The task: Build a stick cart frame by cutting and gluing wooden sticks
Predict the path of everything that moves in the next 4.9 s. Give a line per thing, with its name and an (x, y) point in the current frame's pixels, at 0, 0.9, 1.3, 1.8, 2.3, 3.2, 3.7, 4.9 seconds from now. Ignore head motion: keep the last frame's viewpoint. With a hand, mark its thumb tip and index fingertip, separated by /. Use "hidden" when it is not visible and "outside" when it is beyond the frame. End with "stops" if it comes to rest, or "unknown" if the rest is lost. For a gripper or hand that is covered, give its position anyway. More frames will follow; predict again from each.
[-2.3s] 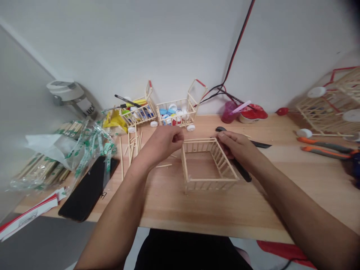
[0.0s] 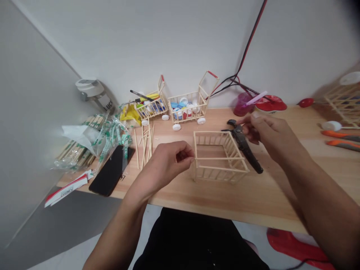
thin wooden stick: (217, 158) (222, 166) (222, 167) (222, 167) (223, 167) (219, 160) (223, 118) (220, 121)
left hand: (191, 159)/(193, 162) (193, 166)/(198, 170) (193, 167)/(198, 170) (193, 167)/(198, 170) (193, 166)/(198, 169) (188, 161)/(192, 164) (206, 120)/(208, 123) (217, 119)/(218, 120)
right hand: (248, 112)/(239, 125) (248, 151)/(241, 154) (242, 157)/(241, 155) (243, 157)/(242, 155) (245, 158)/(242, 154) (252, 150)/(247, 149) (247, 108)/(236, 111) (230, 126)/(228, 130)

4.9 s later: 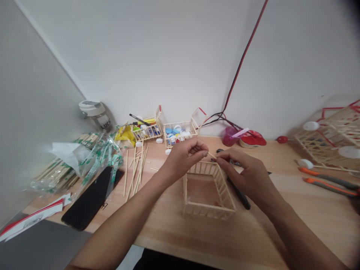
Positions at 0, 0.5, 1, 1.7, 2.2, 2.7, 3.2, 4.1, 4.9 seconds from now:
thin wooden stick: (209, 154) (209, 158) (211, 158) (216, 161) (214, 165) (211, 161) (195, 153) (194, 147) (197, 147)
black cutting pliers: (233, 184) (233, 184) (233, 184) (233, 184) (233, 184) (233, 184) (233, 184) (234, 150) (218, 157)
left hand: (206, 152)/(207, 153) (214, 159)/(216, 160) (216, 157)/(214, 151) (231, 163)/(228, 159) (227, 154)/(223, 166) (221, 153)/(214, 165) (206, 145)/(200, 155) (205, 143)/(199, 152) (208, 144)/(207, 151)
right hand: (218, 160)/(216, 163) (218, 162)/(216, 164) (220, 158)/(220, 165) (226, 151)/(223, 156) (226, 153)/(225, 155) (221, 156)/(219, 159) (232, 167)/(236, 157) (242, 154)/(231, 155) (228, 164)/(218, 160)

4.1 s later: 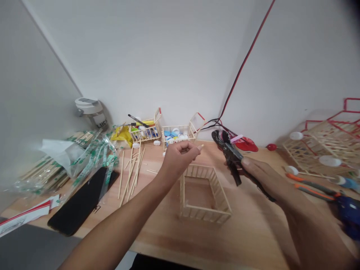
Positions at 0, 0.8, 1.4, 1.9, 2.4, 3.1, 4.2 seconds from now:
thin wooden stick: (194, 151) (197, 150) (194, 152) (194, 152) (195, 152) (204, 145) (204, 143)
black cutting pliers: (232, 155) (220, 160) (218, 160) (218, 161) (216, 160) (227, 151) (229, 153)
left hand: (205, 147)/(198, 156) (207, 148)/(206, 155) (206, 150)/(204, 156) (202, 150)/(205, 157) (201, 151)/(205, 157) (179, 130)/(188, 138) (182, 135)/(191, 141)
right hand: (238, 160)/(227, 159) (226, 168)/(215, 164) (219, 173)/(216, 164) (218, 172)/(218, 168) (217, 171)/(217, 169) (228, 163)/(226, 165) (229, 160)/(226, 165)

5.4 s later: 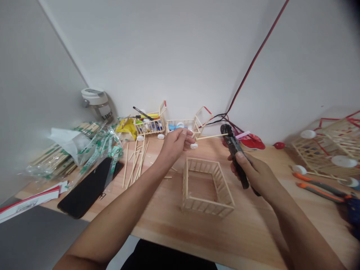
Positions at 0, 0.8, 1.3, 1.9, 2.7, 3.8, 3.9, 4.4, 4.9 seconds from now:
thin wooden stick: (210, 137) (208, 138) (205, 141) (204, 141) (204, 142) (208, 161) (208, 162) (205, 161) (203, 160)
black cutting pliers: (235, 150) (232, 152) (226, 149) (226, 150) (226, 150) (239, 144) (238, 144) stops
left hand: (185, 131)/(192, 135) (189, 132)/(194, 136) (203, 141)/(205, 141) (203, 145)/(206, 146) (204, 145)/(206, 146) (205, 161)/(205, 164) (205, 161)/(205, 164) (202, 152)/(205, 155) (192, 152)/(195, 153)
right hand: (236, 152)/(231, 163) (233, 153)/(228, 164) (224, 160)/(227, 167) (224, 161)/(232, 171) (223, 161)/(232, 170) (236, 154)/(235, 161) stops

